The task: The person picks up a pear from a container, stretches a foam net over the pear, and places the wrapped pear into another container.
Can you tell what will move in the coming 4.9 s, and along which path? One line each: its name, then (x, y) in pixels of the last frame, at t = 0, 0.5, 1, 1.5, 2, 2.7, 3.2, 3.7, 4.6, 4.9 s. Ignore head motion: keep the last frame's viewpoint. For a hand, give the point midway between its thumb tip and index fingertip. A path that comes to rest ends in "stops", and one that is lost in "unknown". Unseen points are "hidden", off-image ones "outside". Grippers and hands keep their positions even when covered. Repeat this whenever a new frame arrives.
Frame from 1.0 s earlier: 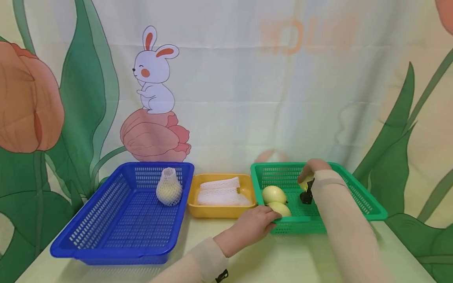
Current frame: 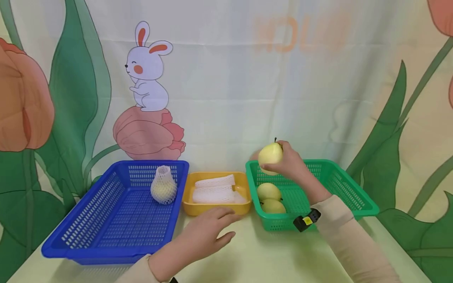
yellow pear: (270, 158) (242, 186) (225, 215) (218, 228) (217, 231) stops
left hand: (232, 216) (206, 231) (198, 246) (199, 254) (198, 256) (196, 258) (194, 247) (201, 204) (221, 168) (219, 169)
right hand: (261, 152) (236, 179) (220, 206) (214, 218) (213, 221) (214, 223) (219, 216) (221, 232) (224, 258) (219, 262)

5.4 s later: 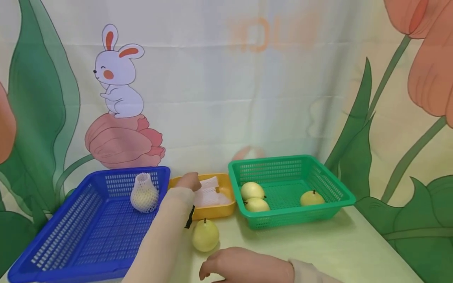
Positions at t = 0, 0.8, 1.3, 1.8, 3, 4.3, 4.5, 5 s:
white foam net sleeve: (207, 183) (206, 184) (202, 168) (208, 162) (186, 195) (192, 193) (192, 196) (197, 196)
left hand: (196, 177) (193, 181) (194, 166) (202, 161) (192, 189) (197, 194) stops
right hand: (202, 271) (205, 274) (207, 262) (206, 230) (197, 202) (203, 196) (203, 195) (209, 190)

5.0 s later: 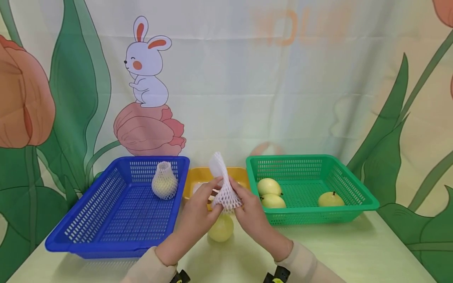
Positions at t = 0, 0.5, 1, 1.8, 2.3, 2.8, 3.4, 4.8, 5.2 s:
white foam net sleeve: (224, 186) (221, 183) (221, 202) (223, 216) (223, 221) (224, 224) (224, 226) (225, 223) (225, 222)
left hand: (216, 184) (198, 183) (201, 206) (203, 220) (202, 226) (204, 226) (206, 229) (219, 214) (219, 214)
right hand: (227, 183) (237, 183) (231, 204) (232, 215) (234, 222) (233, 225) (231, 228) (237, 227) (238, 225)

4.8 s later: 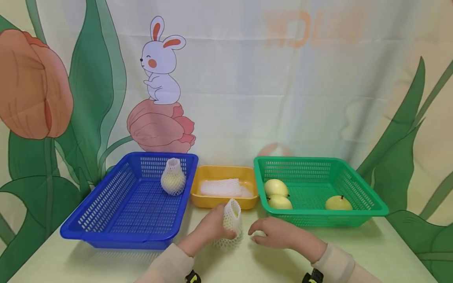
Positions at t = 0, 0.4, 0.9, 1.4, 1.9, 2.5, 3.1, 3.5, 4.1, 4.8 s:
yellow pear: (229, 226) (230, 225) (231, 218) (220, 196) (193, 169) (163, 146) (151, 148) (149, 156) (148, 173) (149, 182)
white foam net sleeve: (231, 221) (231, 220) (232, 214) (220, 190) (193, 163) (163, 142) (151, 143) (148, 152) (147, 167) (148, 177)
left hand: (225, 212) (225, 212) (226, 205) (215, 184) (191, 160) (163, 141) (151, 140) (150, 148) (149, 162) (150, 170)
right hand: (243, 226) (244, 223) (245, 223) (239, 220) (219, 212) (184, 211) (167, 224) (165, 227) stops

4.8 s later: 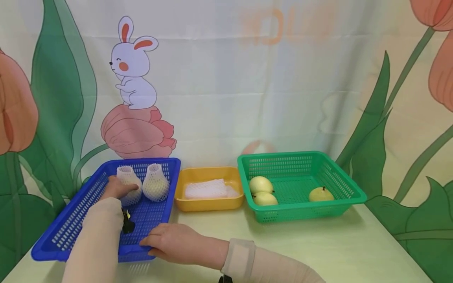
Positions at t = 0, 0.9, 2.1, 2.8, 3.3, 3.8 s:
left hand: (131, 177) (137, 157) (184, 188) (215, 197) (237, 200) (248, 201)
right hand: (151, 238) (150, 237) (201, 208) (245, 172) (265, 155) (274, 165)

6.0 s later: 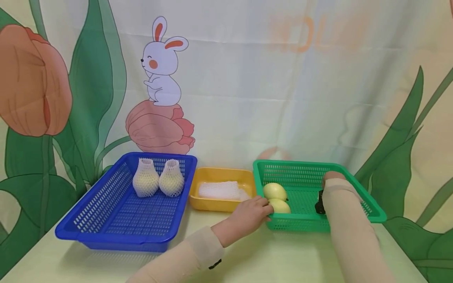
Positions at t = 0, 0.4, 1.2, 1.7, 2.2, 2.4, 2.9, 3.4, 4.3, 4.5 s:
yellow pear: hidden (315, 184) (246, 205) (228, 227) (224, 233) stops
left hand: (261, 209) (260, 209) (217, 232) (212, 241) (212, 243) (212, 244) (207, 235) (204, 208) (223, 170) (223, 175)

